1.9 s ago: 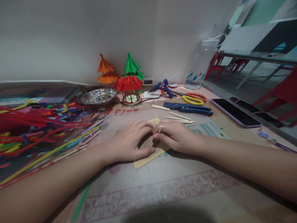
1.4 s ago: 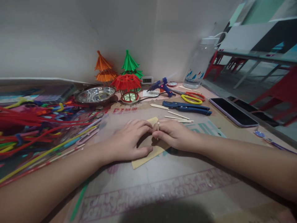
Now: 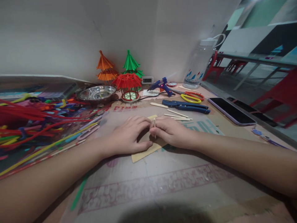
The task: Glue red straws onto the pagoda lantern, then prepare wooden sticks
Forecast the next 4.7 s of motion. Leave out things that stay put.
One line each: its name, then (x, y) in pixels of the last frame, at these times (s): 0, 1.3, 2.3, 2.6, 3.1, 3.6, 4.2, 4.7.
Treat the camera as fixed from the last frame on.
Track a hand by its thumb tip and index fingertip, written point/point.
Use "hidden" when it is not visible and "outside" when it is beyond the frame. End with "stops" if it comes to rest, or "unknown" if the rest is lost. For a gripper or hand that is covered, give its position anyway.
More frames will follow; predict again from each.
thin wooden stick: (155, 127) (153, 126) (153, 124) (153, 123) (152, 129) (156, 117) (147, 124) (162, 104)
left hand: (152, 144)/(150, 134) (152, 143)/(149, 135) (152, 142)/(150, 133) (152, 143)/(150, 134) (151, 142)/(149, 135) (148, 126)/(147, 128) (147, 123)/(145, 124) (144, 122)/(145, 122)
right hand: (147, 129)/(152, 137) (146, 130)/(151, 137) (147, 129)/(152, 138) (147, 129)/(152, 137) (146, 132)/(150, 140) (153, 117)/(157, 118) (147, 131)/(148, 131) (167, 106)/(167, 108)

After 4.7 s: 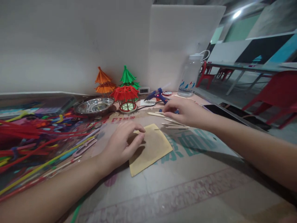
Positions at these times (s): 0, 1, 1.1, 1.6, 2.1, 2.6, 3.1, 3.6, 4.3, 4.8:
thin wooden stick: (175, 122) hidden hidden (153, 129) (144, 131) (144, 130) (145, 131) (145, 132) (145, 131) (152, 129)
thin wooden stick: (176, 128) (176, 128) (176, 128) (176, 128) (176, 128) (183, 134) hidden hidden hidden (186, 124)
left hand: (142, 134)/(143, 134) (144, 137)/(146, 139) (144, 137)/(146, 139) (143, 133)/(142, 129) (141, 132)/(137, 143) (141, 130)/(137, 142) (142, 132)/(138, 143) (142, 132)/(139, 143) (142, 131)/(140, 143) (144, 135)/(145, 145)
right hand: (164, 116)/(163, 118) (162, 117)/(161, 118) (162, 117)/(162, 119) (158, 119)/(158, 120) (162, 127)/(159, 124) (180, 137)/(175, 123) (177, 121)/(178, 122) (172, 128)/(167, 129) (169, 134)/(177, 138) (147, 129)/(144, 134)

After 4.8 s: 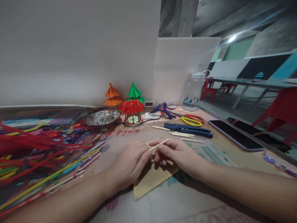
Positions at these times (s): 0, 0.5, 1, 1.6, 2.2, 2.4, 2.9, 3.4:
thin wooden stick: (158, 146) (161, 145) (165, 142) (160, 150) (159, 152) (161, 150) (160, 154) (160, 159)
left hand: (150, 151)/(151, 162) (152, 157)/(151, 164) (151, 156)/(152, 162) (148, 165)/(153, 157) (151, 165)/(153, 157) (152, 166)/(154, 153) (155, 171)/(155, 158) (154, 171)/(154, 159)
right hand: (154, 145)/(150, 150) (160, 143)/(158, 146) (162, 138)/(162, 143) (157, 152)/(160, 159) (156, 156)/(159, 163) (157, 150)/(159, 154) (156, 158)/(160, 161) (155, 160)/(159, 166)

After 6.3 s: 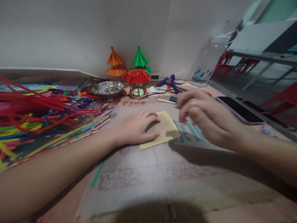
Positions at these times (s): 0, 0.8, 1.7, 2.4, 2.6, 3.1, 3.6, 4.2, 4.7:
thin wooden stick: hidden (165, 126) (165, 124) (167, 113) (167, 114) (167, 113) (167, 111) (167, 114) (163, 121)
left hand: (160, 134)/(161, 123) (162, 136)/(159, 127) (162, 136)/(160, 126) (160, 124)/(160, 124) (160, 124)/(160, 123) (160, 123)/(159, 124) (156, 118)/(157, 124) (159, 125)/(158, 130) (159, 132)/(159, 127)
right hand: (186, 111)/(178, 121) (161, 124)/(164, 130) (160, 124)/(163, 129) (168, 109)/(167, 112) (168, 109)/(166, 114) (167, 109)/(168, 115) (167, 109)/(169, 114) (162, 117)/(162, 120) (159, 125)/(165, 128)

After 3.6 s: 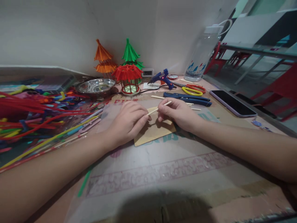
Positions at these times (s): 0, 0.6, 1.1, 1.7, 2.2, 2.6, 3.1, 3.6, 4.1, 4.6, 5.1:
thin wooden stick: (159, 108) (159, 111) (155, 119) (155, 120) (155, 123) (180, 106) hidden hidden hidden hidden hidden
thin wooden stick: hidden hidden hidden hidden hidden hidden hidden (164, 98) (144, 109) (146, 116) (146, 116)
left hand: (147, 116)/(149, 122) (151, 124)/(151, 128) (152, 131)/(152, 125) (153, 133)/(153, 124) (153, 132)/(153, 123) (153, 132)/(153, 120) (153, 132)/(153, 120) (153, 132)/(154, 120) (146, 110)/(144, 107) (146, 108)/(145, 113) (142, 105)/(142, 112)
right hand: (157, 107)/(160, 111) (153, 115)/(154, 118) (151, 124)/(157, 127) (153, 124)/(157, 126) (152, 128)/(153, 130) (176, 104)/(168, 107) (173, 100)/(169, 101) (162, 97)/(162, 99) (151, 107)/(149, 110) (146, 119)/(146, 121) (146, 120)/(145, 119)

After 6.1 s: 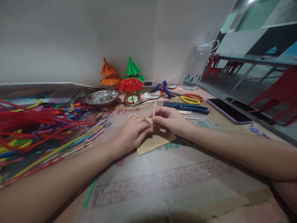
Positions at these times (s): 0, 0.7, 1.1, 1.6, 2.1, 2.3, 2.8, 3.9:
thin wooden stick: (154, 115) (153, 124) (150, 125) (153, 121) (158, 114) (157, 115) (158, 114) (157, 110)
left hand: (154, 130)/(150, 133) (157, 141)/(151, 129) (155, 140)/(148, 133) (155, 141)/(151, 128) stops
right hand: (150, 119)/(151, 118) (150, 128)/(151, 130) (148, 130)/(149, 132) (150, 125)/(152, 129) (155, 114)/(157, 117) (154, 116)/(155, 119) (153, 114)/(156, 118) (155, 113)/(156, 117)

